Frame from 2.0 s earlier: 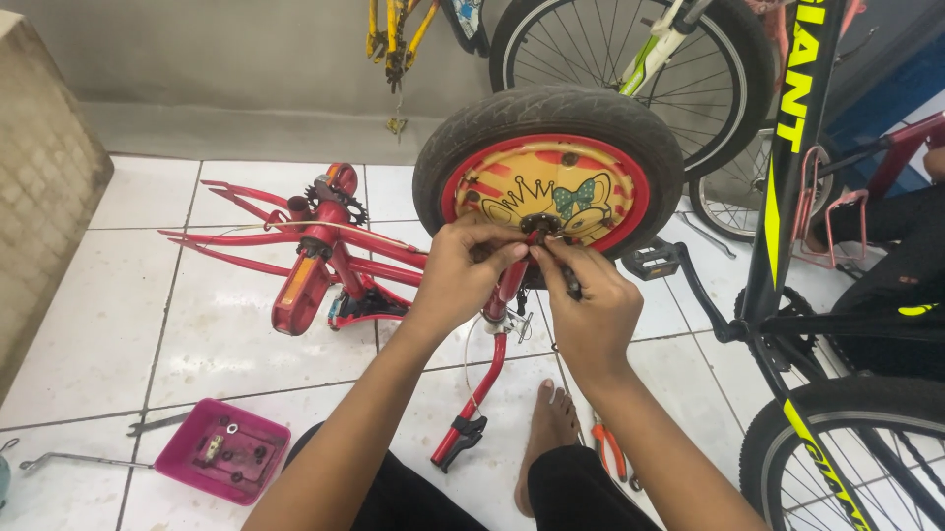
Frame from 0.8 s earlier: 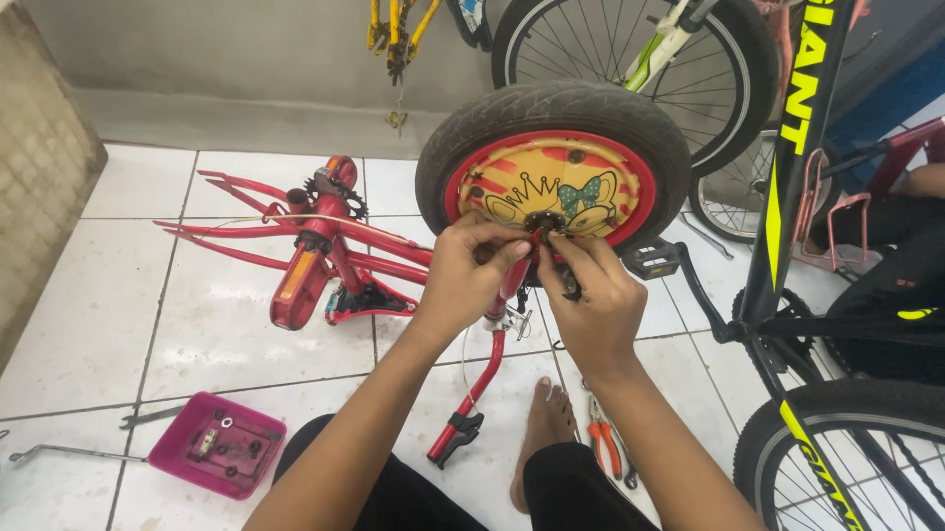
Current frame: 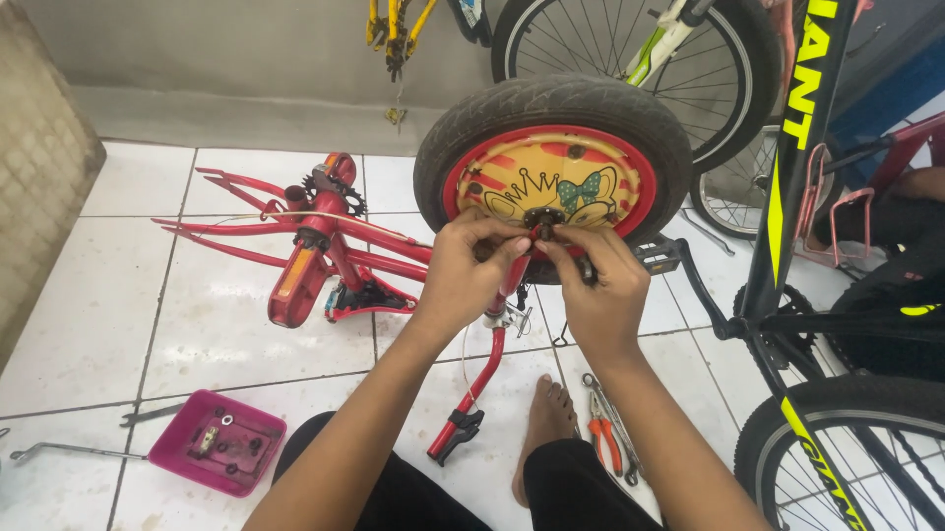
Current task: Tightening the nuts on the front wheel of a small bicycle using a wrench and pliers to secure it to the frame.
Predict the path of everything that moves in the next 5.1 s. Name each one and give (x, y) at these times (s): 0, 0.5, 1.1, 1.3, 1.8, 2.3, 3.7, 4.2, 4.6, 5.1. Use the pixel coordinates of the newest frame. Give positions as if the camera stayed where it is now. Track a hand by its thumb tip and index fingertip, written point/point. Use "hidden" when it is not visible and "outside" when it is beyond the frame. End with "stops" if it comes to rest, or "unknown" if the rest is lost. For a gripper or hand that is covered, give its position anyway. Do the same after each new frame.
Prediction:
large black open-end wrench: (585, 268) (588, 260) (583, 261) (583, 258) (579, 269) (570, 282) (573, 286) (579, 286) (628, 287) (588, 323)
black mudguard with wire stay: hidden hidden hidden hidden hidden hidden hidden hidden (568, 307) (579, 271)
right hand: (545, 241)/(556, 231) (543, 241)/(554, 226) (544, 238)/(552, 222) (541, 239)/(550, 223) (545, 238)/(547, 217) (541, 241)/(543, 220) (551, 240)/(542, 228) (547, 247)/(544, 227) (601, 275)/(578, 265) (554, 322)/(544, 318)

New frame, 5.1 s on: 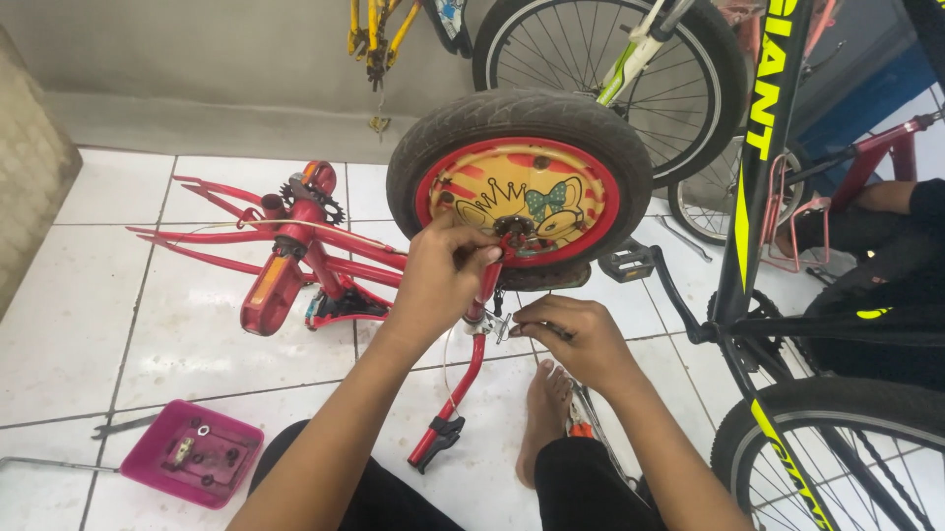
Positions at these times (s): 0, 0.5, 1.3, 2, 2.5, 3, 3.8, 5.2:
large black open-end wrench: (558, 330) (559, 284) (561, 270) (547, 271) stops
black mudguard with wire stay: (549, 279) (533, 283) (522, 282) hidden hidden hidden hidden hidden
left hand: (494, 252)/(498, 248) (498, 260)/(501, 252) (502, 257)/(504, 248) (508, 257)/(507, 249) (501, 265)/(500, 245) (516, 258)/(525, 254) (524, 255)/(522, 249) (524, 257)/(530, 251)
right hand: (525, 329)/(515, 325) (516, 275)/(517, 282) (513, 258)/(517, 257) (522, 256)/(512, 264) (522, 259)/(513, 270) stops

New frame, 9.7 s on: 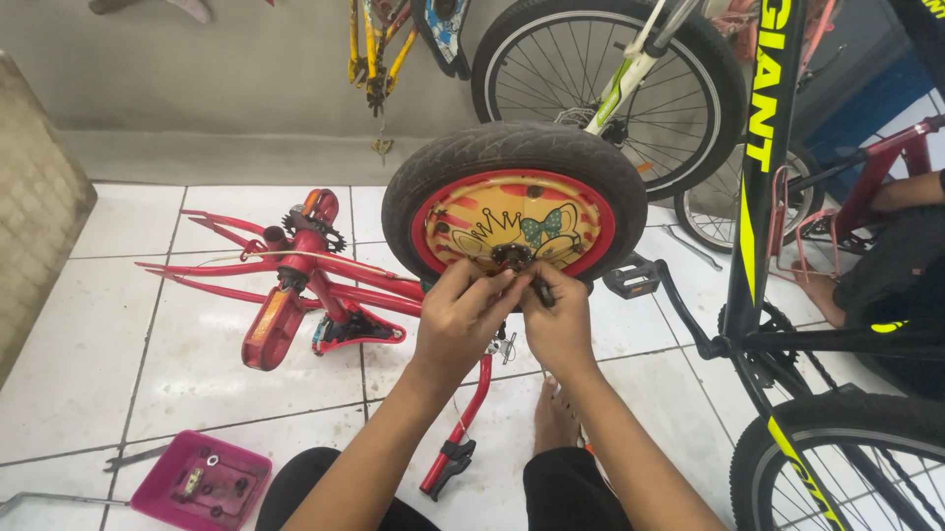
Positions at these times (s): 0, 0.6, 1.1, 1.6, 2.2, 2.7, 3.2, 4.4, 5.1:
large black open-end wrench: (543, 291) (542, 290) (545, 288) (545, 287) (545, 286) (546, 286) (548, 287) (522, 293) (597, 339)
right hand: (521, 281)/(510, 297) (517, 280)/(507, 296) (516, 279)/(507, 296) (519, 284)/(507, 295) (519, 288)/(509, 295) (512, 284)/(507, 293) (508, 289)/(507, 289) (509, 278)/(524, 287) (518, 278)/(527, 285)

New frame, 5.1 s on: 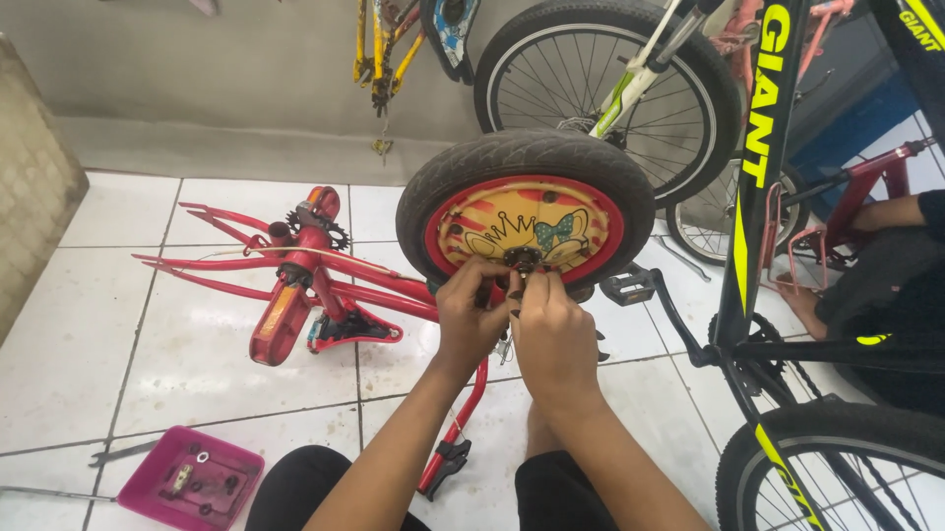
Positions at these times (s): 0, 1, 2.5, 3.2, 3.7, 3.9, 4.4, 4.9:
large black open-end wrench: (598, 344) (602, 329) hidden (576, 361) (548, 290) (542, 276) (536, 274) (575, 293)
right hand: (523, 282)/(532, 289) (521, 278)/(533, 277) (516, 287)/(529, 287) (556, 333)/(543, 329) (569, 295)/(566, 283) (558, 283)/(559, 273) (549, 281)/(548, 277) (555, 300)/(553, 294)

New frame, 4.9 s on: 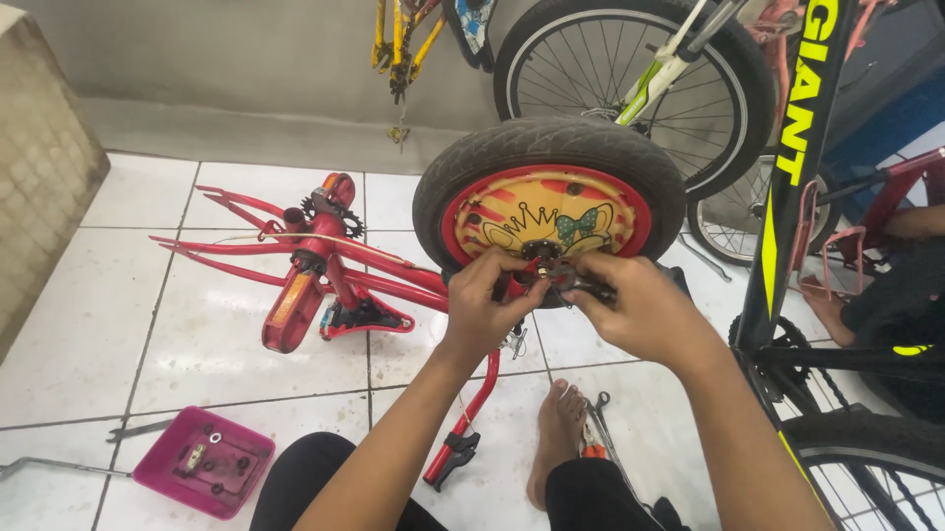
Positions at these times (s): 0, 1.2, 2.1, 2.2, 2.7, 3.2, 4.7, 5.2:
large black open-end wrench: (594, 288) (629, 286) (609, 256) (614, 259) (674, 349) (683, 408) (545, 448) (551, 446)
slim black combination wrench: hidden hidden hidden hidden (557, 436) (557, 436) (545, 429) (575, 420)
left hand: (542, 279)/(526, 268) (545, 276)/(523, 268) (541, 278)/(524, 267) (542, 277)/(524, 265) (536, 298)/(502, 272) (613, 399)/(634, 398) (529, 446)/(535, 437) (559, 414)/(551, 400)
right hand: (573, 294)/(571, 288) (630, 256)/(612, 271) (592, 253)/(607, 249) (611, 251)/(625, 248) (682, 326)/(685, 330) (674, 390)/(680, 395) (551, 457)/(557, 452) (571, 434)/(569, 425)

